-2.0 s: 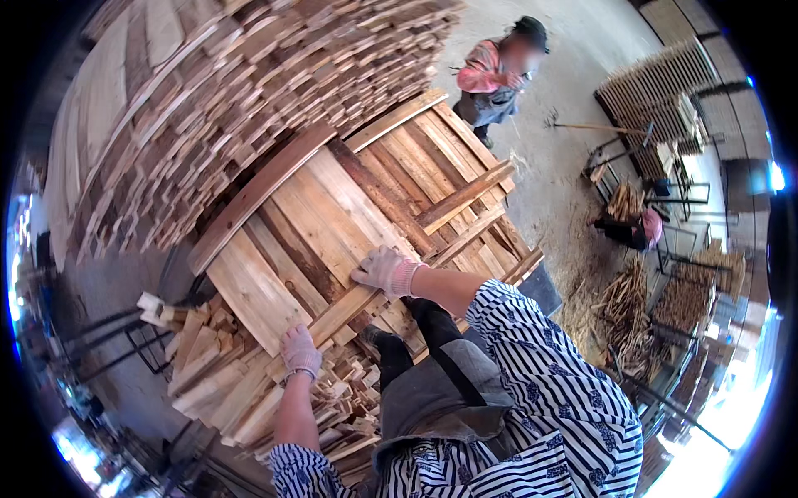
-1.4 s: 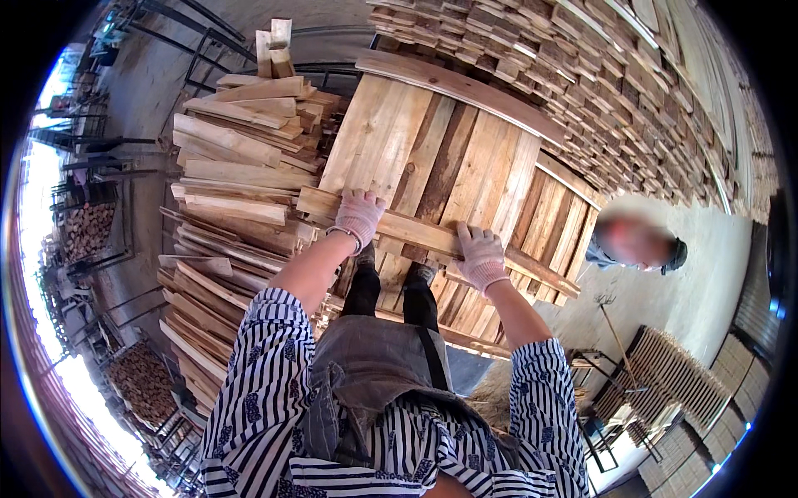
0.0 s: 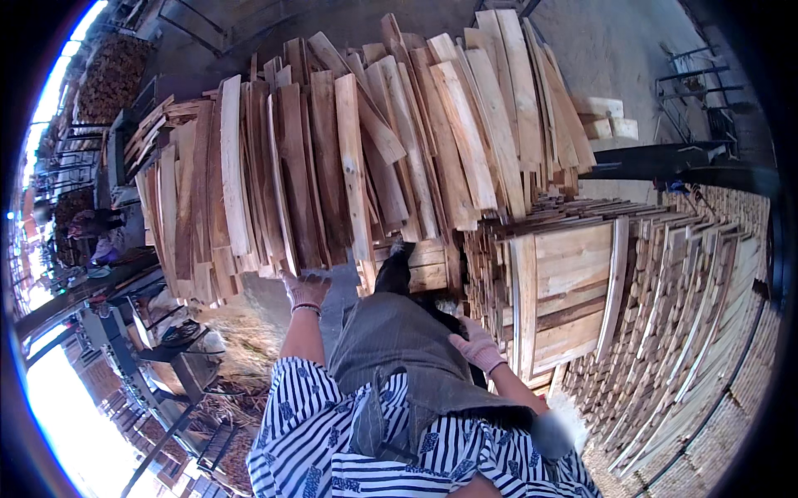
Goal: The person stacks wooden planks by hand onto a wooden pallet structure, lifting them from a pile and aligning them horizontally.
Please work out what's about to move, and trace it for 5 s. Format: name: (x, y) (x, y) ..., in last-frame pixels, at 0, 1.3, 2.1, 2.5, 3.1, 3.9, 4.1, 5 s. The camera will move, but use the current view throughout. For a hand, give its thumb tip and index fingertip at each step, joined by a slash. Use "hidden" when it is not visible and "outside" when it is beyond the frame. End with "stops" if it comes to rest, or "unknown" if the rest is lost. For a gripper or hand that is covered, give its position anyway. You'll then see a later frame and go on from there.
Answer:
bundle of wooden planks: hidden (348, 154) (363, 171) (364, 190) (433, 201) (618, 297) (615, 274) (559, 325)
left hand: (282, 266)/(302, 262) (340, 183)/(332, 180) (352, 174)/(362, 172) (344, 184)/(360, 183) (398, 179)/(412, 178) (595, 302)/(595, 296) (584, 285)/(580, 278) (573, 304)/(569, 297)
right hand: (450, 337)/(463, 317) (347, 153)/(384, 136) (359, 187)/(396, 171) (376, 180)/(394, 178) (453, 208)/(455, 182) (585, 338)/(614, 340) (581, 321)/(608, 324) (561, 336)/(570, 352)

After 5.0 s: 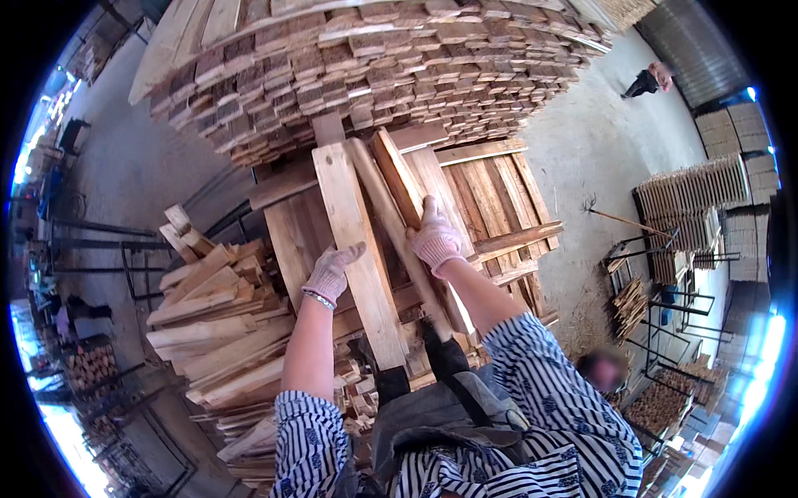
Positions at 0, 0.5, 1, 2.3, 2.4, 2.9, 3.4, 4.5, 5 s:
bundle of wooden planks: (397, 237) (423, 223) (431, 217) stops
pale flat wooden plank: (359, 255) (341, 239) (287, 264) (282, 249) (286, 264) (267, 257) (263, 256) (257, 257) (258, 268)
long bark-edged wooden plank: (328, 129) (330, 131) (356, 234) (364, 244) (345, 254) (345, 258) (341, 261) (311, 262) (311, 265)
left hand: (356, 243)/(357, 236) (378, 255)/(326, 241) (309, 266)/(267, 254) (336, 262)/(297, 249) (305, 276)/(269, 270) (290, 261)/(276, 261) (291, 262)/(278, 259) (290, 264)/(272, 258) (284, 261)/(275, 255)
right hand: (409, 232)/(435, 199) (418, 215)/(445, 182) (348, 268)/(375, 218) (356, 277)/(381, 223) (334, 283)/(362, 232) (333, 271)/(358, 238) (339, 287)/(349, 243) (302, 271)/(325, 248) (300, 269)/(323, 248)

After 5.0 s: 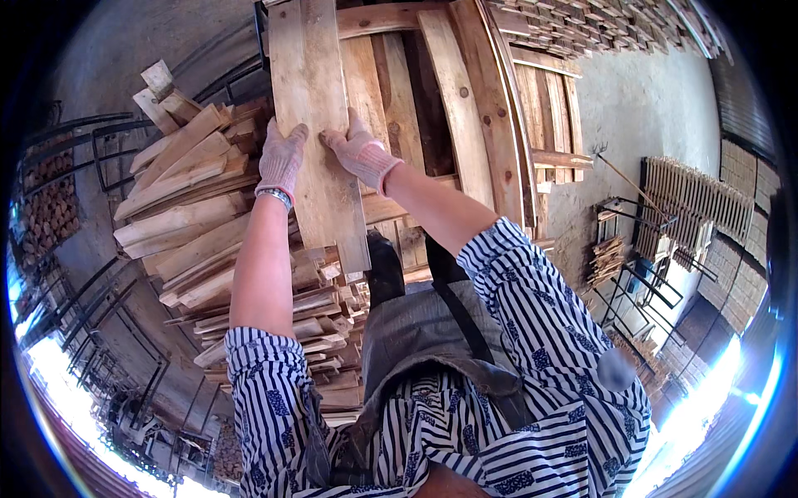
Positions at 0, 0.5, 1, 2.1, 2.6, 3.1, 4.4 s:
long bark-edged wooden plank: (333, 131) (331, 121) (328, 117) (366, 127) (365, 123) (292, 153) (318, 132)
knotty wooden plank: (460, 106) (460, 106) (460, 106) (478, 101) (455, 116) (400, 108) (347, 98)
left hand: (302, 122)/(287, 115) (299, 124)/(284, 117) (301, 127)/(282, 115) (322, 145)/(268, 115) (398, 132)/(337, 109) (307, 159)/(259, 143) (330, 139)/(310, 117)
right hand: (323, 134)/(352, 112) (348, 259)/(323, 249) (345, 247)/(328, 198) (454, 150)/(463, 112) (444, 129)/(468, 95) (385, 125)/(409, 108) (477, 118)/(510, 90)

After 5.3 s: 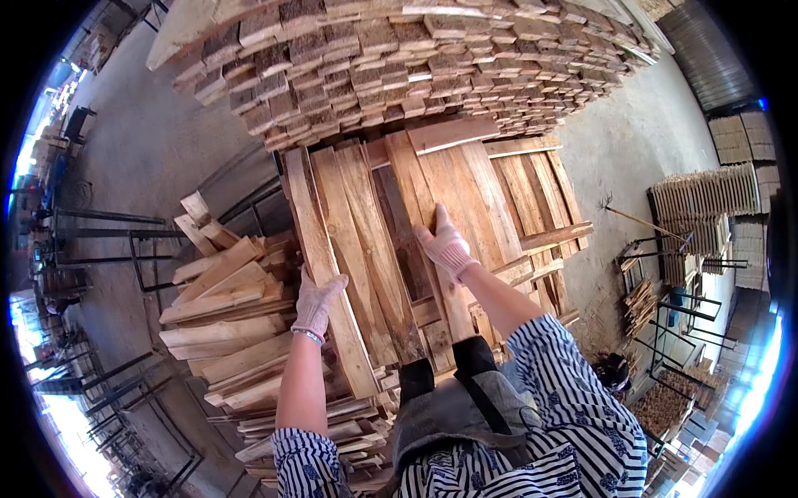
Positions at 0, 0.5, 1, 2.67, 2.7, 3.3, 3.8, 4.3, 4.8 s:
bundle of wooden planks: (430, 237) (399, 229) (404, 276) hidden hidden hidden hidden hidden hidden
long bark-edged wooden plank: (327, 271) (322, 282) (391, 85) hidden hidden hidden hidden hidden hidden
bundle of wooden planks: hidden hidden hidden (289, 377) (290, 377) (287, 394) (286, 403) (298, 411) (325, 415)
left hand: (344, 277)/(318, 259) (338, 286)/(299, 272) (411, 324)/(348, 280) (351, 397)/(362, 373) (351, 398)/(362, 376) (332, 399)/(343, 375) (305, 425)/(310, 402) (322, 437)/(332, 414) (335, 438)/(337, 428)
right hand: (408, 234)/(427, 211) (397, 264)/(417, 228) (434, 194)/(427, 134) (292, 366)/(293, 340) (292, 361)/(296, 338) (294, 388)/(294, 352) (279, 389)/(282, 363) (295, 411)/(308, 400) (331, 399)/(335, 382)

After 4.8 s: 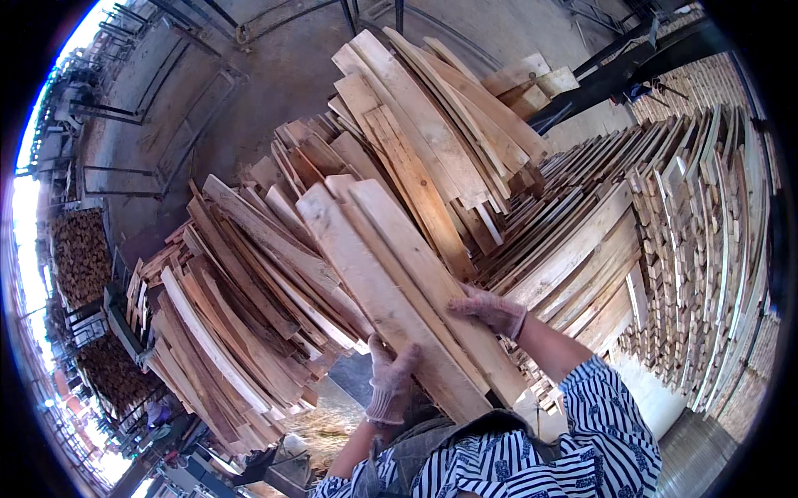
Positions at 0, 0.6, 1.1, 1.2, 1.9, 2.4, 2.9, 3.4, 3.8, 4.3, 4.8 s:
bundle of wooden planks: (401, 299) (431, 225) (621, 189) (602, 237) (593, 320) (583, 286) (547, 259) (551, 263) (553, 264) (597, 332) (604, 319)
wide pale wooden plank: hidden hidden hidden hidden (595, 324) (605, 335) (592, 309) (594, 305) (585, 306) (587, 299) (587, 299)
left hand: (401, 332)/(388, 318) (402, 339)/(401, 292) (566, 310)/(573, 256) (562, 316)/(571, 271) (586, 317)/(578, 287) (595, 290)/(586, 265) (554, 265)/(549, 241) (560, 268)/(554, 242) (559, 272)/(553, 243) (598, 327)/(588, 316) (558, 290)/(572, 243)
right hand: (444, 303)/(434, 286) (476, 349)/(473, 277) (578, 332)/(622, 275) (573, 328)/(622, 285) (606, 343)/(610, 315) (607, 333)/(623, 335) (600, 311)/(603, 305) (595, 304)/(614, 306) (595, 300)/(603, 302) (604, 353)/(609, 341) (588, 332)/(607, 333)

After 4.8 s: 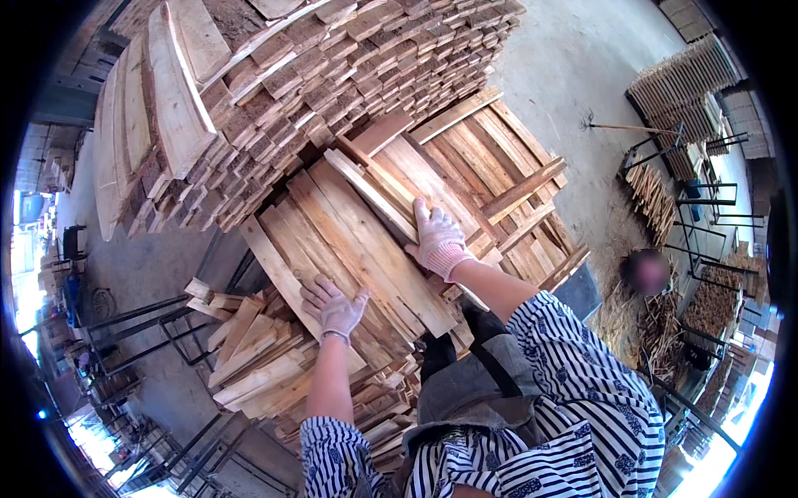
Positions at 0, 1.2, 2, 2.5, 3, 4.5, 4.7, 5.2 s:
bundle of wooden planks: hidden hidden (250, 374) (254, 374) (245, 387) (209, 345) (198, 304) (297, 287)
left hand: (366, 288)/(316, 276) (370, 293)/(321, 279) (355, 319)/(341, 315) (365, 322)/(341, 313) (334, 358)/(335, 348) (305, 367)/(308, 351) (293, 358)/(305, 332) (315, 329)/(314, 305)
right hand: (416, 248)/(427, 200) (418, 214)/(432, 186) (306, 329)/(283, 305) (318, 333)/(279, 317) (307, 349)/(267, 327) (279, 400)/(228, 282) (313, 402)/(276, 272) (351, 335)/(349, 274)

